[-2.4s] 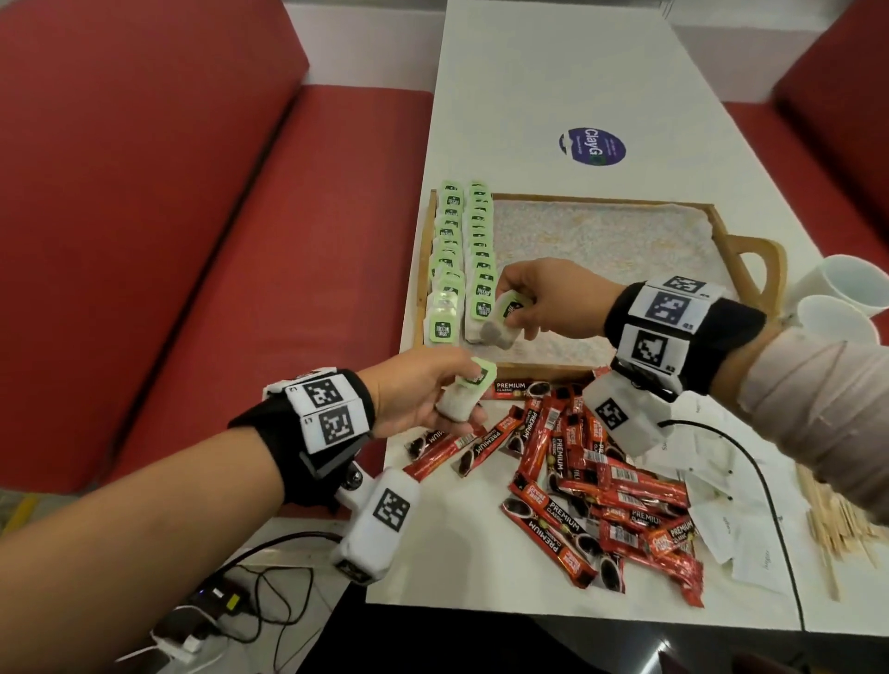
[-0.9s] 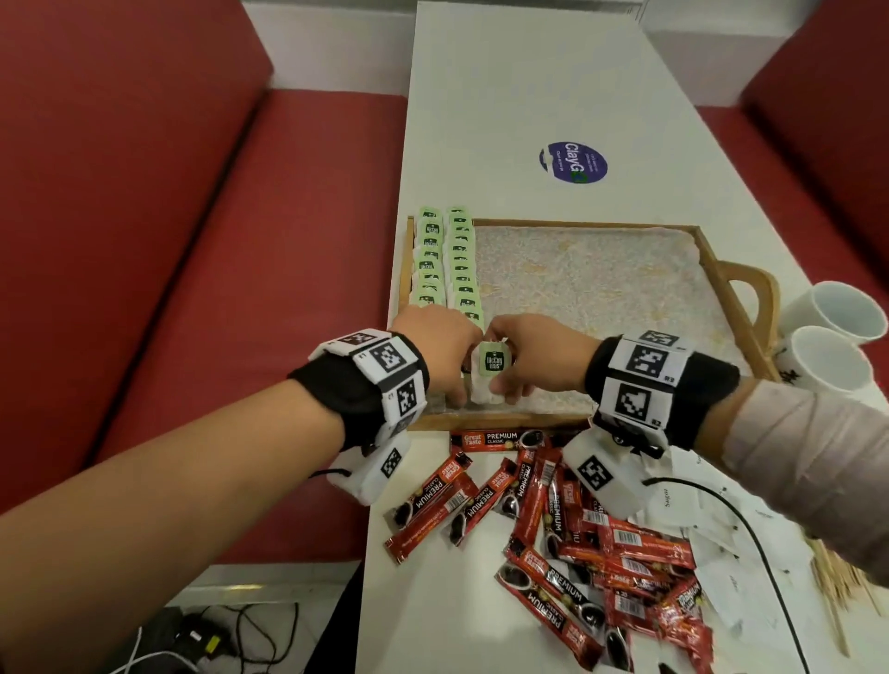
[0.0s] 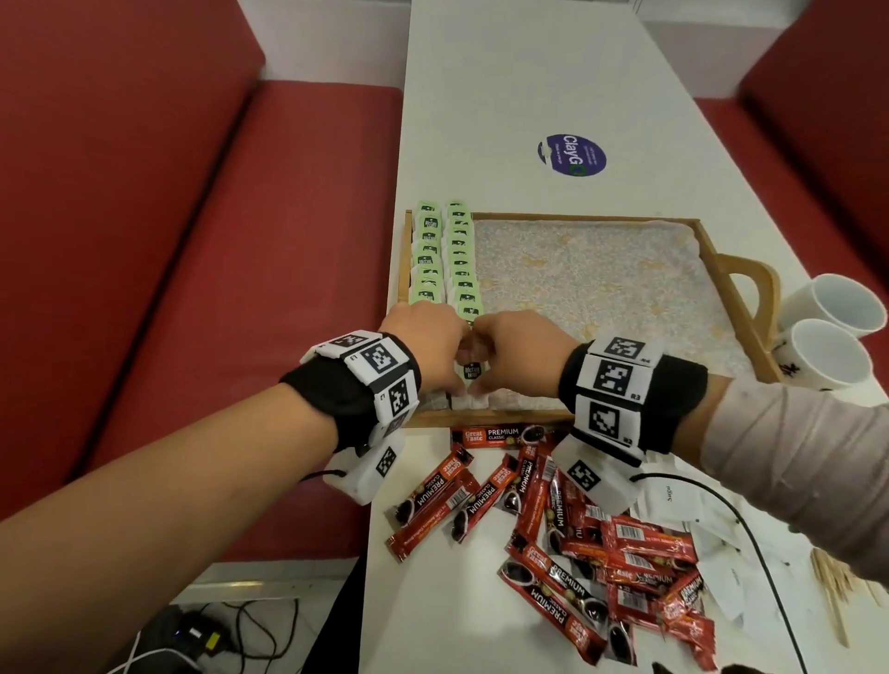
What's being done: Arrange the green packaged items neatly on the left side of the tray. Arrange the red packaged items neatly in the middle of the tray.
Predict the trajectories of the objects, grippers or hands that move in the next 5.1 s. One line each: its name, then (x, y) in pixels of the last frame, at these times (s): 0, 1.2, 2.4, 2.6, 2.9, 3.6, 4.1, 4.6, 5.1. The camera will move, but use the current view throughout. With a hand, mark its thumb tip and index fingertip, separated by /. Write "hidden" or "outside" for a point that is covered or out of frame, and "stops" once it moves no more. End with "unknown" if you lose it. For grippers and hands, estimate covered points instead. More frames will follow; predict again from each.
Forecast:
bunch of red coffee sachets: (431, 506) (431, 506) (498, 474) (493, 466) (488, 440) (513, 349) (499, 317) (467, 272) (486, 237)
red coffee sachet: hidden hidden hidden hidden (553, 445) (538, 352) (536, 341) (542, 283) (524, 271)
left hand: (473, 387)/(461, 356) (498, 537)/(439, 465) (474, 485)/(458, 462) (473, 480)/(459, 458) (484, 460)/(491, 446) (536, 331)/(540, 339) (522, 299)/(523, 306) (497, 281)/(487, 271) (522, 257)/(515, 247)
right hand: (471, 392)/(477, 356) (563, 485)/(511, 444) (588, 536)/(582, 499) (574, 526)/(587, 503) (549, 488)/(567, 455) (515, 362)/(527, 338) (523, 314)/(528, 291) (555, 280)/(556, 247) (523, 245)/(532, 215)

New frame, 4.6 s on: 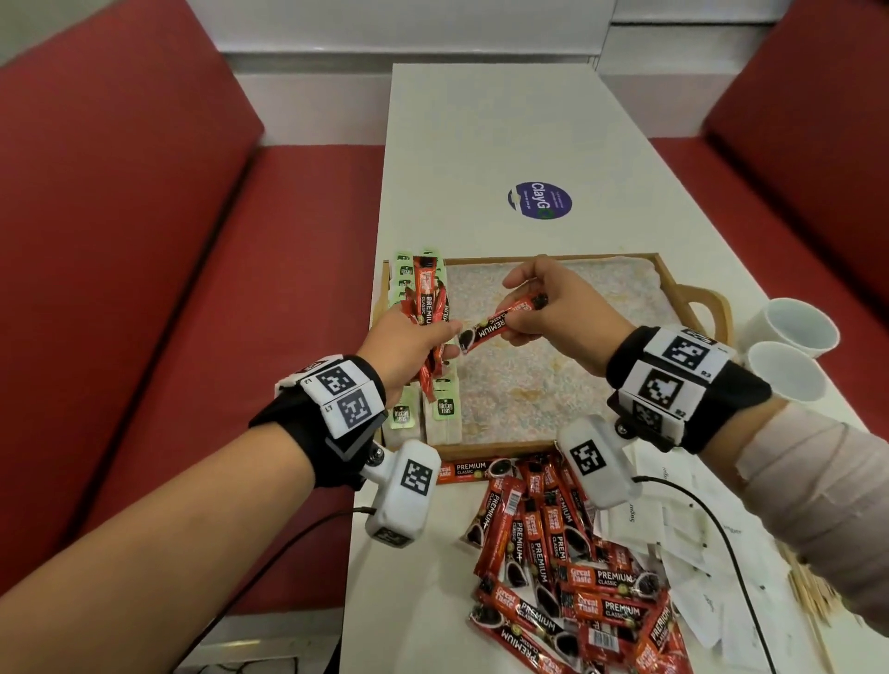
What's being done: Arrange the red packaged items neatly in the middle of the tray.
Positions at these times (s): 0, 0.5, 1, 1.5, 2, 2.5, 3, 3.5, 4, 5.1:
bunch of red coffee sachets: (426, 317) (440, 287) (431, 247) (397, 223) (402, 216) (406, 222) (409, 223) (416, 224) (414, 225) (409, 226)
red coffee sachet: (500, 322) (481, 310) (472, 306) (448, 246) (469, 263) (470, 264) (471, 267) (467, 245) stops
red coffee sachet: hidden hidden hidden hidden hidden hidden hidden (430, 235) (447, 221) (468, 269)
left hand: (459, 322)/(450, 314) (478, 300)/(472, 291) (462, 267)/(450, 252) (425, 239)/(406, 226) (430, 229)/(412, 218) (433, 235)/(414, 224) (437, 228)/(421, 224) (444, 223)/(447, 219) (444, 248)/(432, 232) (437, 244)/(421, 228)
right hand: (511, 319)/(509, 290) (479, 289)/(485, 262) (453, 289)/(462, 258) (477, 266)/(468, 255) (491, 265)/(484, 262) (488, 264)/(487, 258) (485, 269)/(503, 250) (434, 205)/(434, 211) (452, 219)/(457, 211) (487, 275)/(496, 268)

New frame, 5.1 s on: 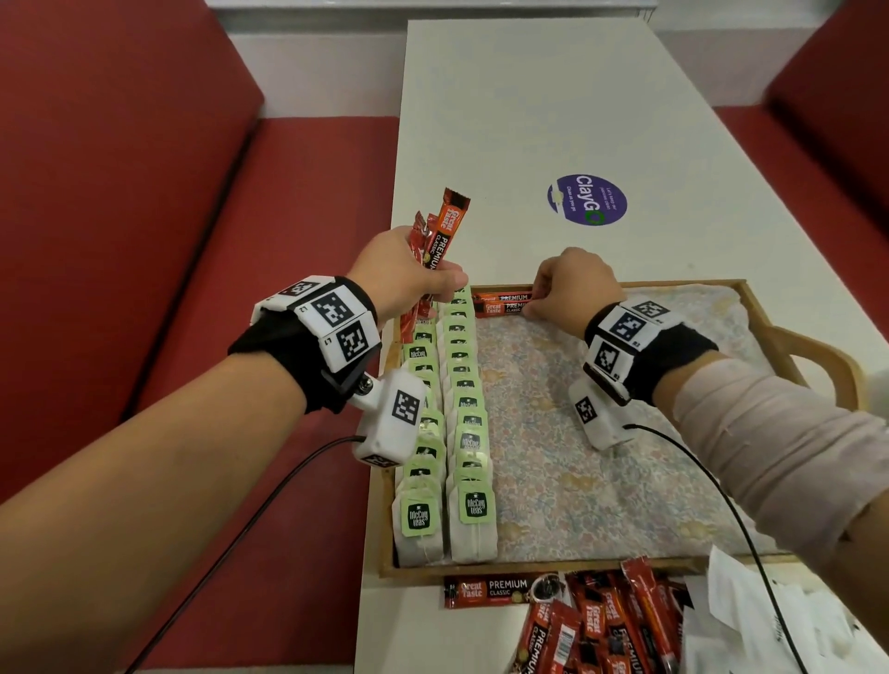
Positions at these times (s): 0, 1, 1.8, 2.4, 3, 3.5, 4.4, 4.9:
bunch of red coffee sachets: (429, 256) (435, 254) (438, 255) (430, 249) (446, 244) (432, 236) (423, 250) (427, 251)
red coffee sachet: hidden hidden (466, 264) (489, 270) (510, 217) (490, 255) (499, 318) (511, 317)
left hand: (467, 279)/(446, 259) (466, 265)/(462, 260) (474, 267)/(466, 255) (468, 270)/(452, 258) (488, 262)/(476, 241) (475, 250)/(454, 229) (461, 248)/(437, 236) (469, 264)/(441, 244)
right hand: (526, 307)/(537, 299) (508, 312)/(508, 289) (506, 272)/(510, 230) (521, 254)/(510, 255) (498, 224)/(511, 225) (500, 262)/(507, 260) (511, 318)/(526, 310) (486, 246)/(500, 258)

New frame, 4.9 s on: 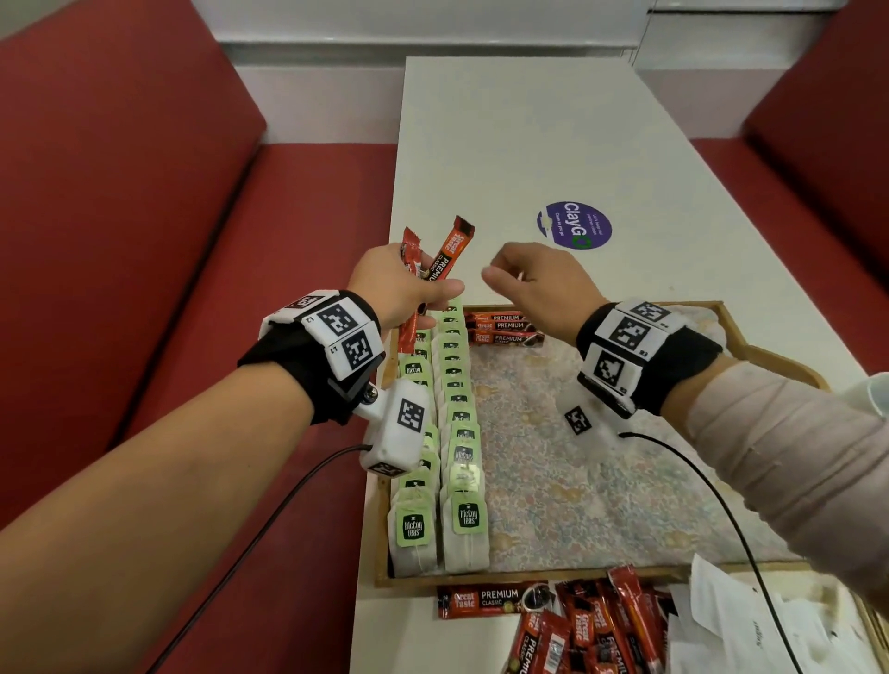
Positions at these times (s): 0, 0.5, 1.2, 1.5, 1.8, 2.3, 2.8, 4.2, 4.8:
red coffee sachet: (447, 253) (495, 252) (497, 288) (504, 341) (498, 342) (496, 344) hidden (504, 338) (504, 338)
red coffee sachet: hidden hidden hidden hidden hidden hidden (444, 313) (500, 346) (497, 345)
left hand: (464, 286)/(437, 268) (476, 274)/(448, 259) (470, 265)/(454, 255) (461, 265)/(442, 257) (460, 267)/(441, 259) (463, 258)/(443, 268) (444, 252)/(446, 260) (451, 254)/(447, 264) (454, 261)/(450, 270)
right hand: (480, 269)/(493, 281) (488, 246)/(488, 240) (506, 304)/(512, 294) (526, 352)/(535, 337) (515, 355)/(526, 336) (517, 350)/(523, 336) (449, 339)/(482, 316) (532, 340)/(529, 338) (518, 336)/(499, 305)

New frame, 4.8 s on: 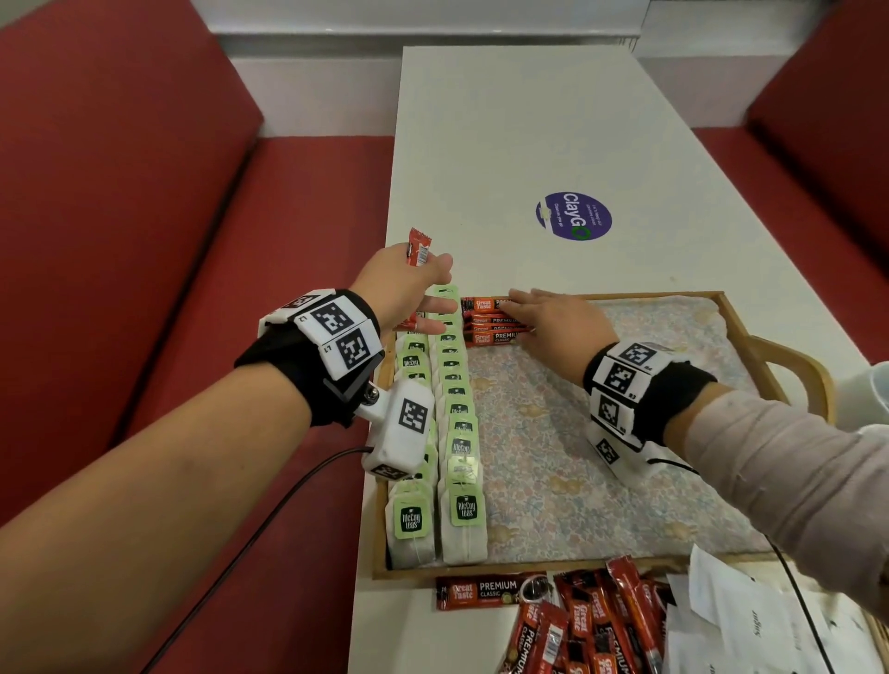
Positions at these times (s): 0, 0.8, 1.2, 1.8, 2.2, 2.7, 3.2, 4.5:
bunch of red coffee sachets: (417, 267) (453, 278) (478, 284) (498, 286) (504, 302) stops
left hand: (451, 253)/(447, 261) (460, 252)/(459, 258) (462, 260)/(458, 259) (468, 276)/(466, 276) (464, 302)/(471, 296) (471, 309)/(473, 297) (511, 359)/(503, 349) outside
right hand: (516, 328)/(497, 297) (484, 293)/(488, 264) (493, 295)/(492, 283) (529, 289)/(533, 289) (533, 313)/(537, 307) (527, 311)/(544, 296) (551, 334)/(572, 321) outside

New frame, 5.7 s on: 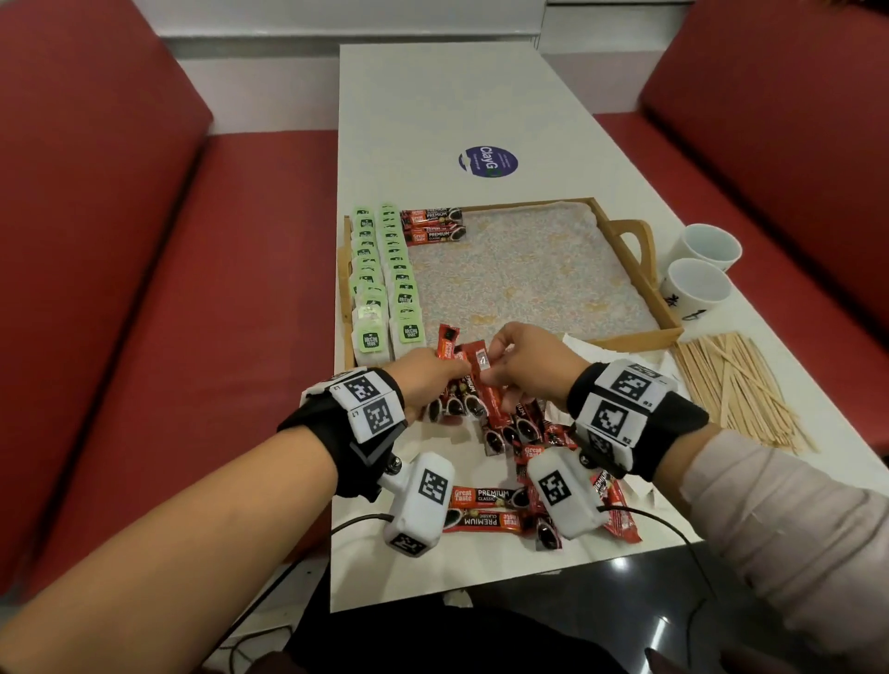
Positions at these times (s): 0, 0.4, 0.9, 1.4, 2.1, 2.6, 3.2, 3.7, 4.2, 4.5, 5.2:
red coffee sachet: (482, 381) (474, 278) (447, 234) (467, 253) (452, 198) (441, 241) (434, 243) (433, 235) stops
red coffee sachet: hidden hidden hidden hidden hidden hidden hidden (417, 202) (420, 186) (438, 208) (431, 249)
small bunch of red coffee sachets: (446, 372) (423, 300) (399, 231) (422, 195) (398, 193) (379, 186) (379, 193) (387, 190) (384, 176) (363, 180) (367, 195)
left hand: (473, 369)/(472, 379) (449, 296)/(452, 310) (439, 221)/(435, 230) (459, 212)/(440, 203) (430, 210)/(418, 201) (409, 191)/(393, 196) (414, 188)/(397, 201) (417, 177)/(409, 188) (426, 150)/(413, 176) (384, 163)/(380, 170) (390, 175)/(383, 185)
right hand: (484, 377)/(491, 359) (475, 289)/(477, 278) (469, 246)/(461, 241) (449, 240)/(450, 215) (477, 180)/(474, 178) (462, 237)/(465, 231) (453, 242)/(462, 233) (418, 197)/(434, 195) (416, 203)/(424, 192) (451, 220)/(453, 215) (447, 251)/(450, 240)

